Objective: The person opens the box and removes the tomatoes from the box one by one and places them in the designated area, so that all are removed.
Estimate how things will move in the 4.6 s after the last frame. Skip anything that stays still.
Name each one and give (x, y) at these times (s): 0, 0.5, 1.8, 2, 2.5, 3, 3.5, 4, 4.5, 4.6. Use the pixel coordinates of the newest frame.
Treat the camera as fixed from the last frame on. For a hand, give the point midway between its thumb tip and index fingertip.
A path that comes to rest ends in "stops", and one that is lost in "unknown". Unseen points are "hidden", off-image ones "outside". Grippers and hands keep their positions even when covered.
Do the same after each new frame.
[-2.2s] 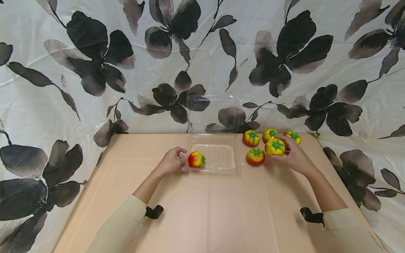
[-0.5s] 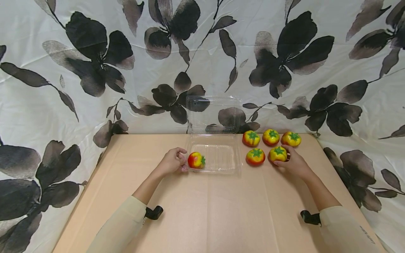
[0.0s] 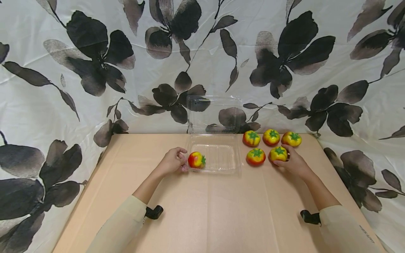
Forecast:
right hand: (278, 153) (279, 153) (248, 141) (237, 143) (211, 150) (197, 155) (192, 158) stops

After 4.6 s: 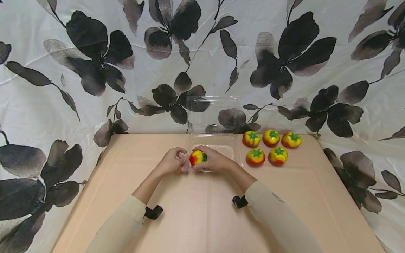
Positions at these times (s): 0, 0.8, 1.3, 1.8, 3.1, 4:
red and yellow tomato: (198, 158) (214, 153) (233, 148) (257, 148) (297, 157) (301, 158)
right hand: (191, 160) (207, 154) (228, 149) (252, 148) (295, 155) (302, 158)

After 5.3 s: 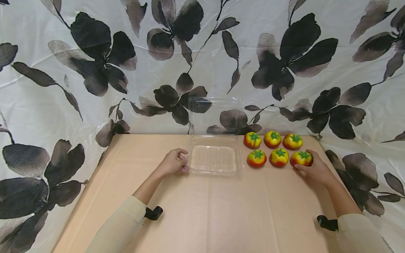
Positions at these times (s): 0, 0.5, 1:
left hand: (186, 158) (186, 158) (178, 152)

